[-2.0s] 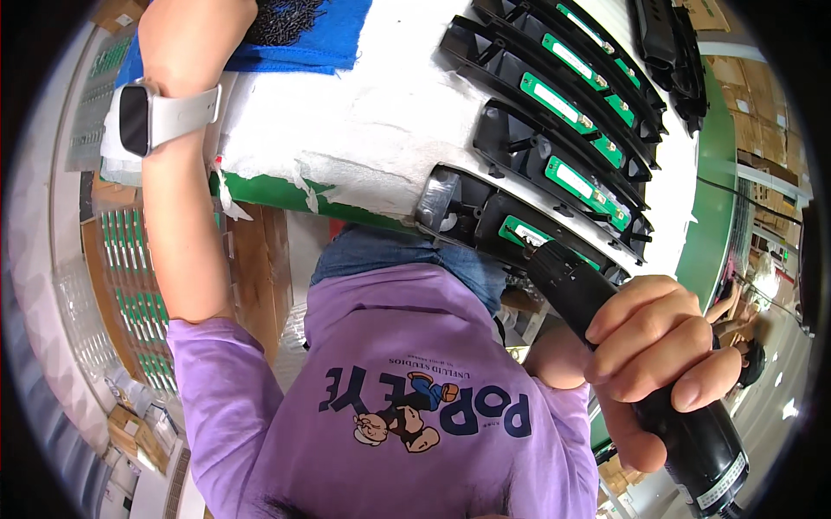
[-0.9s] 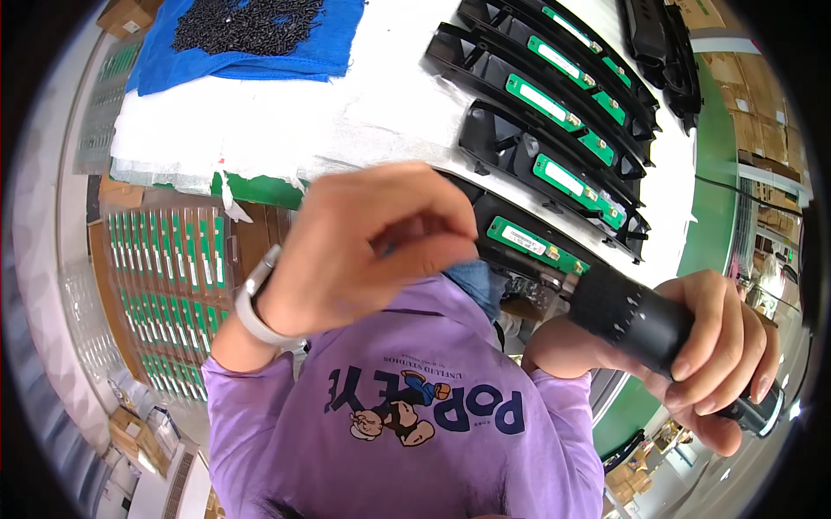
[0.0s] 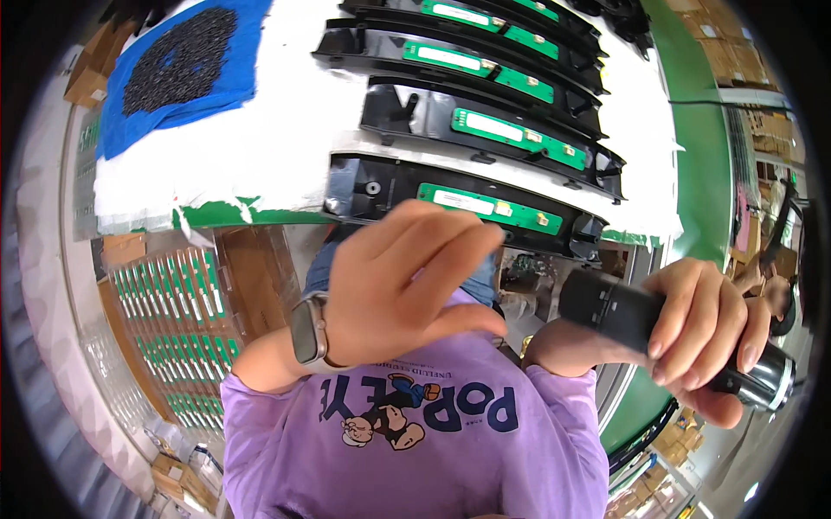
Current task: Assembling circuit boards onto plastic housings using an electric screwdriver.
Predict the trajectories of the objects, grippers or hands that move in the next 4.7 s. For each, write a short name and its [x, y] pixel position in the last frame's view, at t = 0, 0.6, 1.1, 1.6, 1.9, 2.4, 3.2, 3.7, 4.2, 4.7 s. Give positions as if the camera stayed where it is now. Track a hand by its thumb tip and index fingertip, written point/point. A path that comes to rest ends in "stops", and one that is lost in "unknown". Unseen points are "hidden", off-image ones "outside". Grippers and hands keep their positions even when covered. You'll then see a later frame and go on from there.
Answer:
black electric screwdriver: [669, 335] [680, 320] [681, 311] [737, 308] [669, 134] [654, 131] stops
batch of black housings with fitted circuit boards: [470, 75] [470, 75] [470, 75] [470, 75] [470, 75] [490, 83] [613, 218] [671, 394] [676, 387] [675, 433]
left hand: [488, 311]/[487, 252] [446, 248]/[461, 215] [442, 239]/[460, 213] [456, 248]/[469, 217] [452, 351]/[482, 321] [506, 288]/[520, 225] [573, 260]/[575, 201] [670, 384]/[679, 354] [621, 332]/[634, 329] [371, 52]/[376, 36]
right hand: [718, 432]/[745, 360] [680, 418]/[719, 326] [671, 390]/[700, 308] [734, 372]/[776, 277] [657, 130]/[678, 118] [506, 1]/outside [605, 288]/[624, 174] [662, 391]/[668, 385] [679, 395]/[686, 397] [579, 66]/[583, 29]

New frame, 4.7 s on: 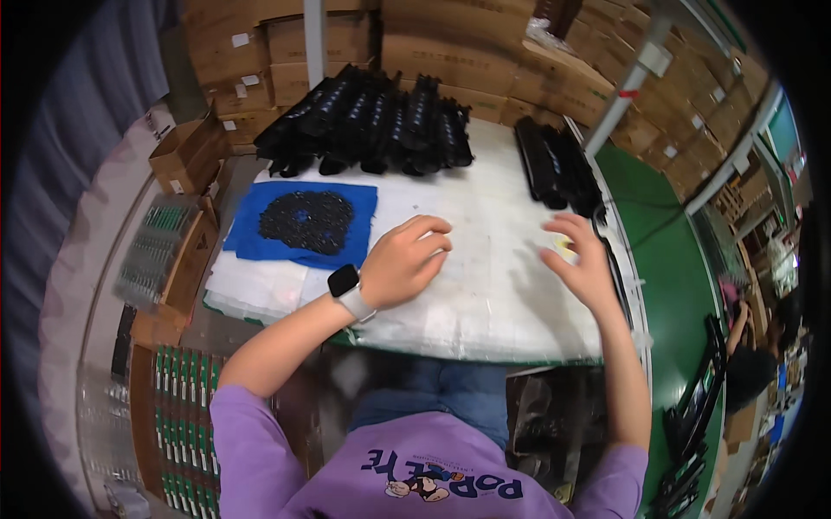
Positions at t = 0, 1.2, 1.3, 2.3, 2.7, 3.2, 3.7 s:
black plastic housing with buttons: hidden [512, 180] [497, 258] [477, 317] stops
black plastic housing with buttons: hidden hidden [496, 226] [479, 281] stops
black plastic housing with buttons: hidden hidden hidden [452, 137] [463, 135] [484, 232] [471, 245]
left hand: [442, 257]/[445, 248] [422, 255]/[431, 236] [437, 268]/[452, 238] [459, 255]/[458, 232] [428, 241]/[424, 232] [401, 151]/[390, 129] [384, 136]/[377, 129]
right hand: [547, 254]/[549, 230] [532, 193]/[534, 183] [535, 251]/[532, 238] [434, 126]/[448, 121] [455, 140]/[472, 130] [531, 252]/[519, 229] [517, 253]/[509, 238]

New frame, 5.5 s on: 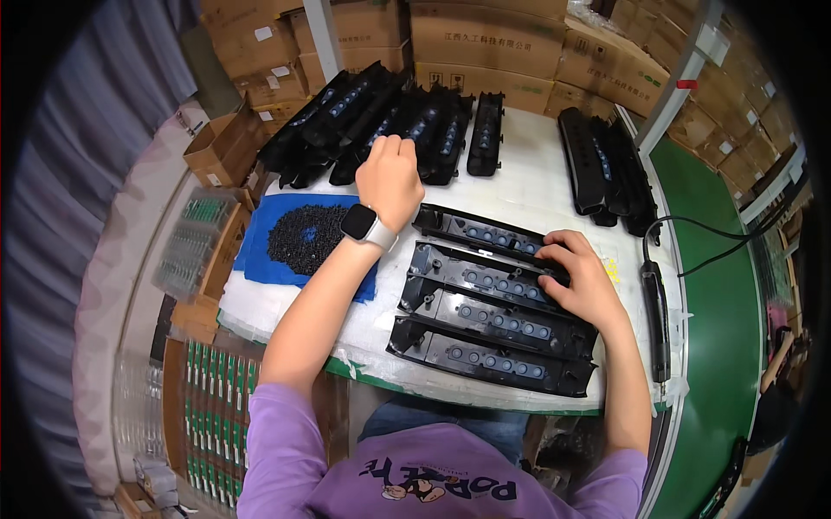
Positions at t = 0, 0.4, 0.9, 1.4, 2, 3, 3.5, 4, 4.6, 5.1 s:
black plastic housing with buttons: [383, 130] [508, 189] [501, 203] [516, 212] [500, 221] hidden hidden hidden hidden hidden
bunch of green circuit boards: hidden hidden hidden hidden hidden [254, 439] [255, 441] [277, 457] [283, 465] [282, 464]
left hand: [412, 164]/[410, 152] [445, 195]/[455, 190] [433, 197]/[446, 190] [451, 202]/[469, 199] [412, 208]/[434, 191] [270, 452]/[245, 443] [265, 456]/[251, 450] [287, 465]/[270, 463] [289, 477]/[277, 473] [291, 474]/[276, 463]
right hand: [549, 280]/[546, 256] [551, 278]/[546, 256] [558, 284]/[549, 259] [562, 276]/[554, 255] [558, 269]/[547, 243] [572, 237]/[566, 221] [565, 243]/[558, 227] [563, 243]/[556, 223] [561, 243]/[554, 221] [558, 259]/[554, 235]

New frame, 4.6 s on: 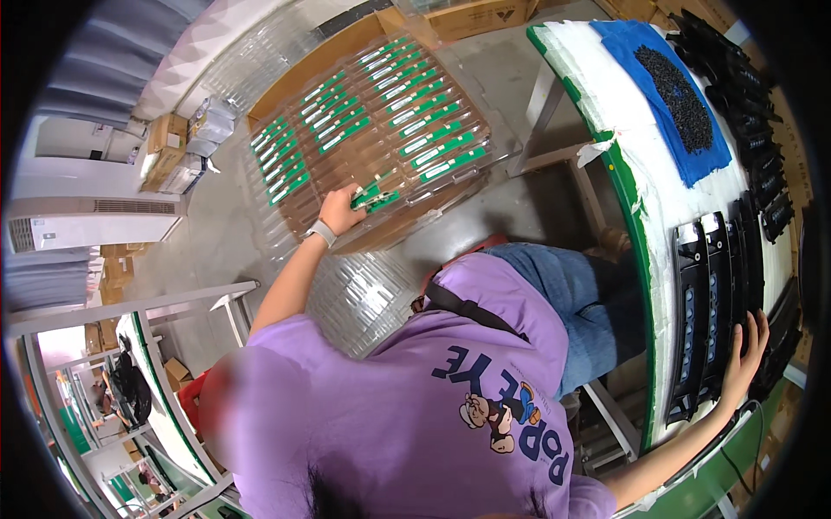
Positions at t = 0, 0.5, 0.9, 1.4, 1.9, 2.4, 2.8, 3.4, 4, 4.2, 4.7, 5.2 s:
green circuit board: hidden hidden hidden [713, 165] [770, 301] [786, 268] [747, 264] [765, 272] stops
green circuit board: hidden hidden hidden hidden hidden [743, 226] [745, 228] [752, 247] [748, 262] [750, 269] [737, 280] [744, 284]
bunch of green circuit boards: [370, 195] [370, 193] [354, 170] [703, 136] [772, 268] [755, 209] [758, 194] [763, 203] [764, 220] [761, 211] [752, 193] [752, 207]
left hand: [362, 209]/[355, 196] [366, 208]/[365, 187] [361, 188]/[358, 174] [714, 189]/[718, 158] [767, 306]/[771, 296] [763, 217]/[758, 225] [758, 217]/[759, 221] [770, 236]/[763, 236] [765, 253]/[758, 254] [766, 232]/[761, 246] [763, 186]/[762, 208] [764, 189]/[762, 216]
right hand: [744, 328]/[752, 312] [738, 333]/[749, 319] [733, 329]/[746, 315] [758, 341]/[772, 333] [772, 324]/[786, 318] [788, 296]/[788, 298] [755, 282]/[757, 283] [778, 288]/[786, 277] [755, 286]/[762, 274] [758, 287]/[770, 278] [744, 299]/[745, 302] [755, 300]/[759, 297]

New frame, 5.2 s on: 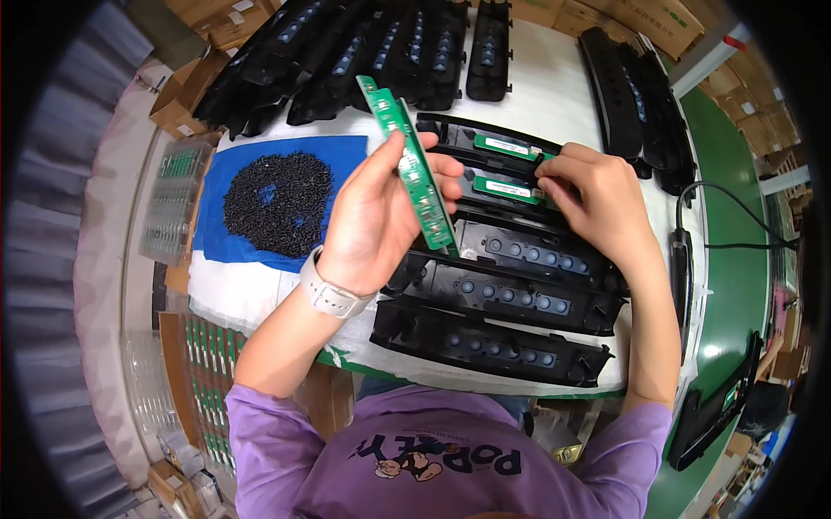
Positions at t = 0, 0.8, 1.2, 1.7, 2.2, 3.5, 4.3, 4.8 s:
green circuit board: hidden [464, 158] [486, 202] [481, 185] [498, 161] [532, 251] [539, 249] [539, 249]
green circuit board: hidden [454, 192] [459, 219] [457, 199] [461, 205] [450, 198] [529, 285] [509, 289]
bunch of green circuit boards: [409, 166] [428, 155] [447, 178] [439, 167] [439, 167] [417, 161] [410, 176] [436, 176]
left hand: [392, 131]/[436, 139] [440, 161]/[469, 148] [458, 174]/[492, 171] [442, 168]/[478, 158] [443, 161]/[485, 158] [422, 150]/[467, 148] [397, 143]/[456, 144] [422, 155]/[475, 150]
right hand: [552, 182]/[552, 173] [496, 186]/[479, 146] [513, 199]/[494, 188] [489, 188]/[493, 165] [515, 156]/[506, 156] [561, 256]/[581, 252] [548, 300]/[554, 297] [533, 304]/[548, 310]

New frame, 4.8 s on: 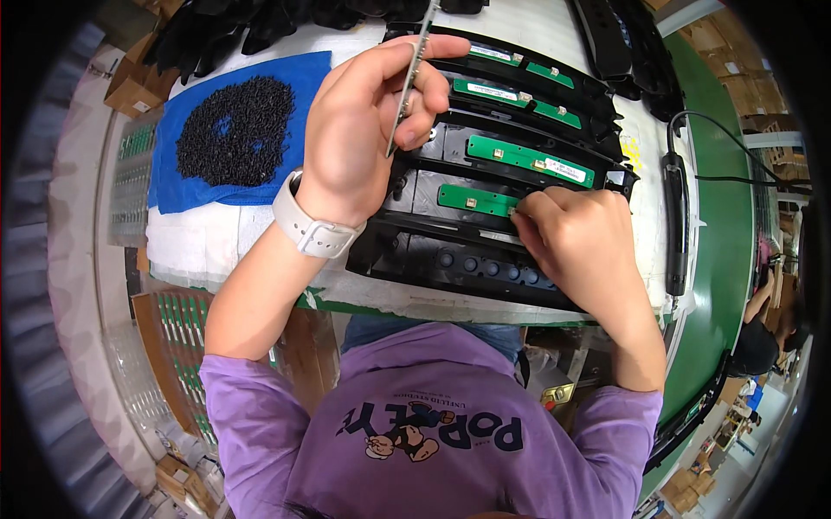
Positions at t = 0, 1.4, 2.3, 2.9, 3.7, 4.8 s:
black electric screwdriver: [675, 223] [675, 223] [675, 223] [675, 223] [777, 159] hidden
bunch of green circuit boards: [413, 71] [524, 286] [493, 270] [502, 261] stops
left hand: [397, 43]/[456, 46] [240, 126]/[211, 126] [221, 107]/[216, 114] [265, 107]/[270, 105] [544, 99]/[543, 105] [506, 35]/[500, 46]
right hand: [529, 219]/[548, 225] [552, 293]/[557, 290] [517, 286]/[530, 293] [610, 229]/[626, 213] unknown

